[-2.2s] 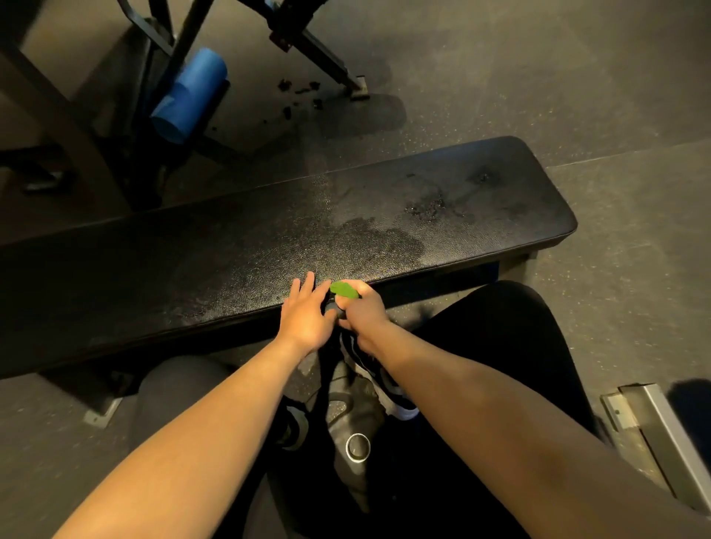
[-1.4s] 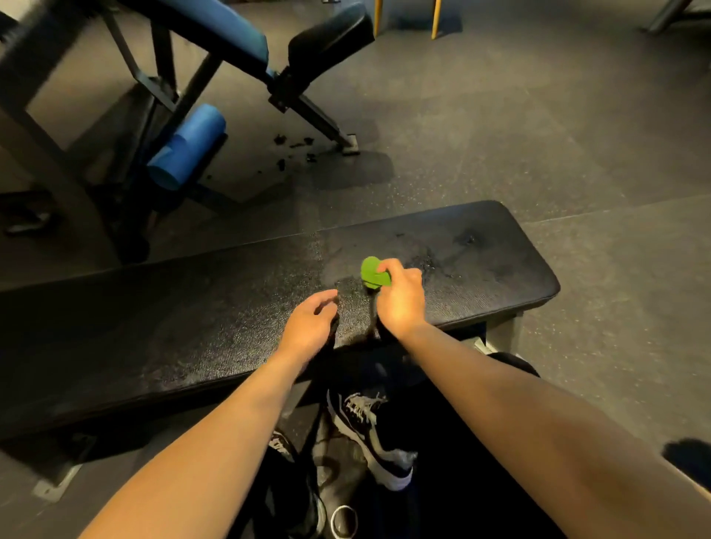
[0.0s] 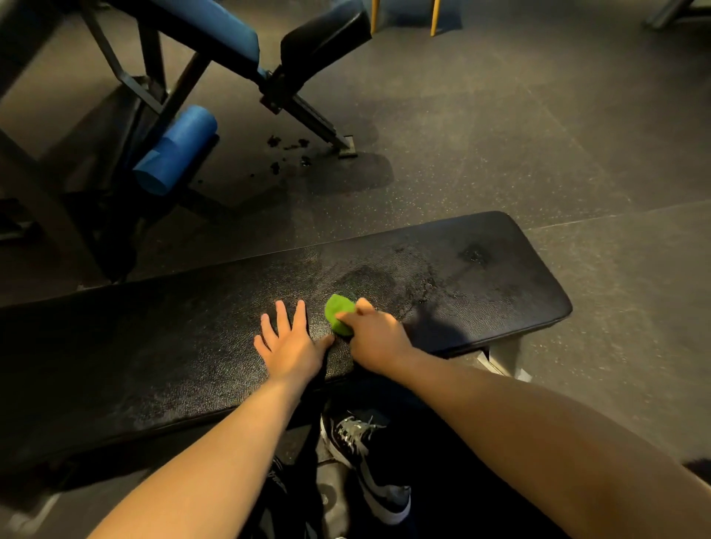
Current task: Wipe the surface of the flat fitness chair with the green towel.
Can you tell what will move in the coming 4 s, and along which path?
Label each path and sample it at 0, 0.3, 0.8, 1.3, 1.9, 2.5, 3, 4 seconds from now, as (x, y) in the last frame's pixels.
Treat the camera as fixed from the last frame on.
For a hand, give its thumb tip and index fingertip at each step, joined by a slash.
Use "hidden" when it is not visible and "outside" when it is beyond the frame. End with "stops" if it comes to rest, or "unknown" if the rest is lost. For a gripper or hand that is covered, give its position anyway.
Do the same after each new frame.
green and gray towel: (340, 313) (401, 299) (387, 298) (363, 248) (357, 234) (353, 233) (381, 235) (378, 269)
left hand: (333, 332)/(298, 299) (353, 355)/(315, 316) (350, 353)/(318, 318) (332, 318)/(295, 289) (343, 306)/(296, 274) (339, 308)/(295, 272) (368, 298)/(326, 269) (366, 293)/(343, 267)
right hand: (356, 337)/(340, 316) (411, 311)/(405, 298) (402, 317)/(391, 295) (375, 271)/(369, 246) (356, 256)/(359, 235) (358, 252)/(353, 237) (394, 258)/(381, 235) (384, 284)/(376, 269)

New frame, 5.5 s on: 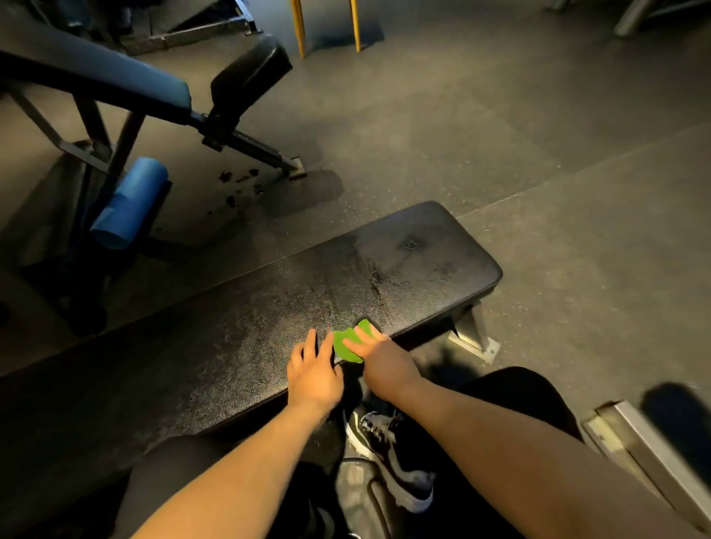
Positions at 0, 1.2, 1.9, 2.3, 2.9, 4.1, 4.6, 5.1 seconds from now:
green and gray towel: (351, 341) (413, 329) (401, 325) (399, 311) (403, 321) (402, 315) (418, 302) (441, 301)
left hand: (337, 365)/(327, 330) (354, 360)/(336, 327) (360, 364)/(351, 327) (396, 336)/(388, 300) (394, 344)/(390, 323) (395, 345)/(376, 311) (390, 347)/(376, 311) (389, 349)/(376, 311)
right hand: (369, 362)/(340, 332) (407, 339)/(411, 334) (402, 339)/(404, 327) (405, 333)/(404, 308) (413, 337)/(417, 318) (413, 330)/(398, 315) (423, 316)/(418, 303) (451, 315)/(444, 301)

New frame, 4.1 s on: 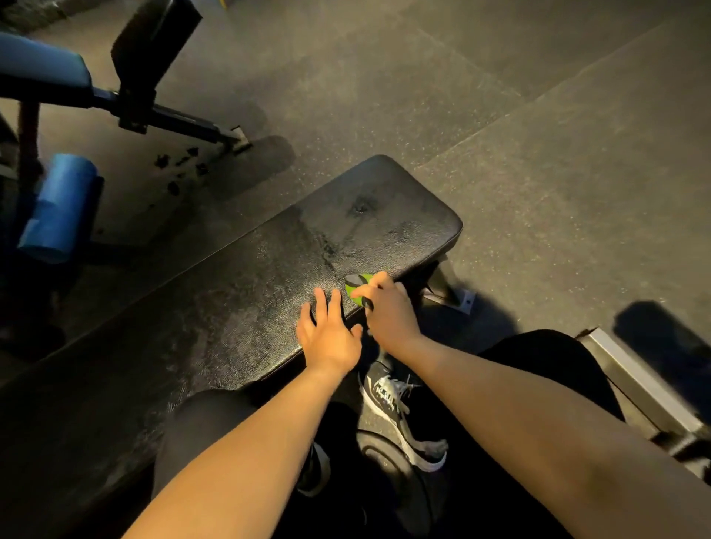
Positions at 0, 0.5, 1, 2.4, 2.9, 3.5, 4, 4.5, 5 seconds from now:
green and gray towel: (359, 288) (374, 270) (399, 265) (347, 286) (360, 251) (337, 254) (364, 228) (355, 238) (372, 226)
left hand: (357, 321)/(332, 288) (352, 324)/(332, 288) (351, 326)/(332, 288) (340, 312)/(341, 284) (332, 306)/(309, 274) (334, 307)/(307, 270) (338, 307)/(304, 266) stops
right hand: (373, 302)/(355, 288) (382, 284)/(376, 271) (411, 278)/(403, 264) (353, 300)/(347, 289) (351, 275)/(361, 257) (349, 274)/(336, 250) (369, 251)/(361, 232) (361, 259)/(352, 237) (375, 249)/(371, 220)

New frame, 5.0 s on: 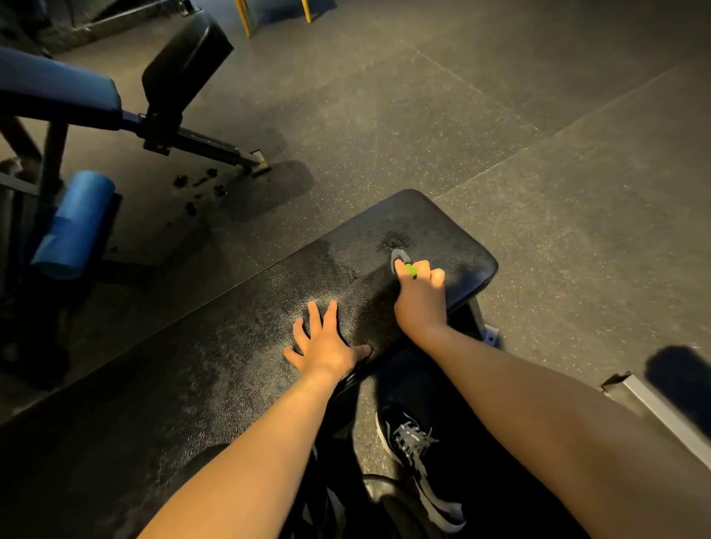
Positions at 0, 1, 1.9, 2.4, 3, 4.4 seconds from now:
green and gray towel: (404, 264) (391, 226) (309, 243) (299, 244) (312, 249) (375, 359)
left hand: (371, 346)/(332, 300) (363, 310)/(313, 272) (352, 273)/(297, 255) (352, 274)/(297, 253) (347, 277)/(299, 252) (378, 391)/(351, 350)
right hand: (408, 289)/(403, 258) (398, 248)/(389, 220) (332, 250)/(306, 240) (319, 248)/(299, 242) (335, 265)/(314, 251) (374, 374)/(368, 344)

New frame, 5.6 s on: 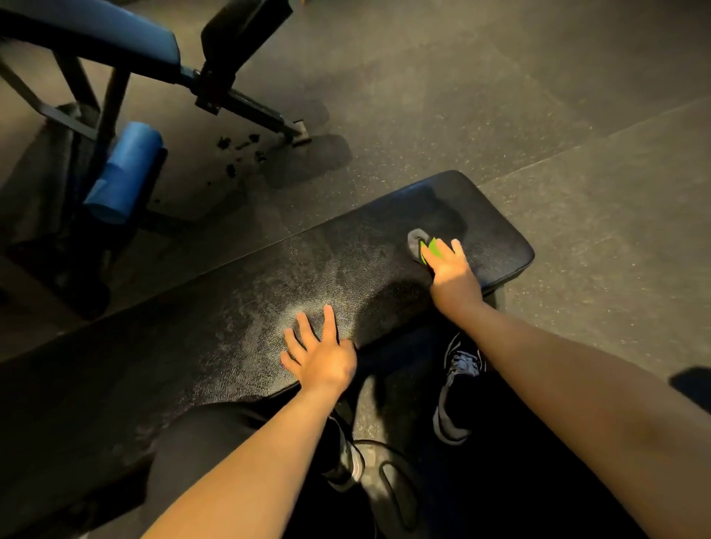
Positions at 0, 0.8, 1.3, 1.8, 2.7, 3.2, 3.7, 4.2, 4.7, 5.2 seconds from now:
green and gray towel: (424, 247) (460, 259) (439, 269) (333, 278) (252, 305) (321, 259) (385, 279) (415, 278) (447, 271) (549, 250)
left hand: (343, 341)/(325, 307) (372, 332)/(352, 300) (374, 330)/(355, 300) (344, 305)/(307, 282) (281, 346)/(234, 333) (287, 359)/(239, 338) (299, 361)/(270, 339) (399, 323)/(379, 292) (432, 313)/(431, 279) (455, 299)/(460, 271)
right hand: (447, 272)/(426, 248) (475, 297)/(463, 266) (451, 301)/(434, 267) (350, 297)/(328, 276) (266, 323)/(245, 307) (322, 288)/(317, 263) (389, 305)/(381, 277) (422, 301)/(408, 274) (453, 300)/(442, 271) (533, 259)/(546, 245)

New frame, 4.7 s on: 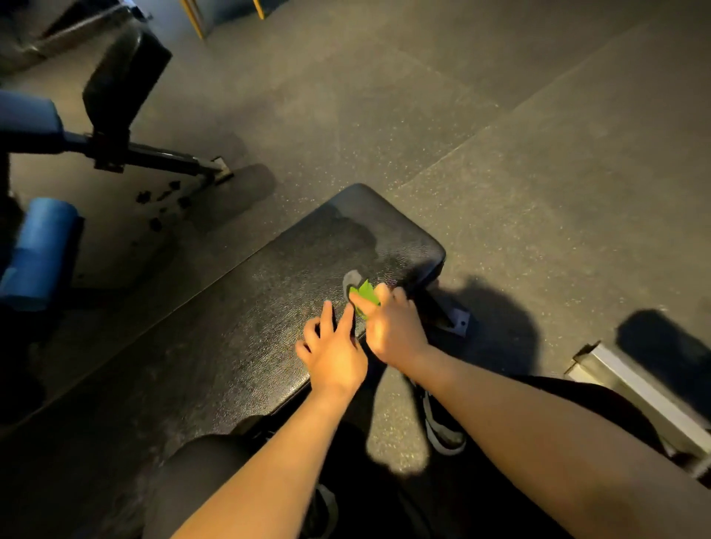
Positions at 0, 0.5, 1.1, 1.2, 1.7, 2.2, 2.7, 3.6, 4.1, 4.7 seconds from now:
green and gray towel: (360, 291) (457, 244) (445, 273) (456, 254) (387, 316) (411, 296) (385, 280) (373, 259) (408, 208) (381, 209)
left hand: (353, 338)/(346, 303) (374, 317)/(375, 287) (377, 319)/(375, 288) (376, 318)/(376, 287) (372, 321)/(378, 291) (373, 317)/(378, 292) (378, 299)/(375, 294) (379, 287)/(360, 258) (380, 283)/(353, 257) (355, 252)/(326, 232)
right hand: (371, 319)/(355, 292) (444, 257)/(455, 239) (446, 270)/(440, 272) (454, 258)/(450, 260) (392, 298)/(391, 316) (426, 269)/(412, 298) (379, 266)/(378, 285) (379, 266)/(373, 254) (414, 217)/(409, 205) (379, 219)/(372, 194)

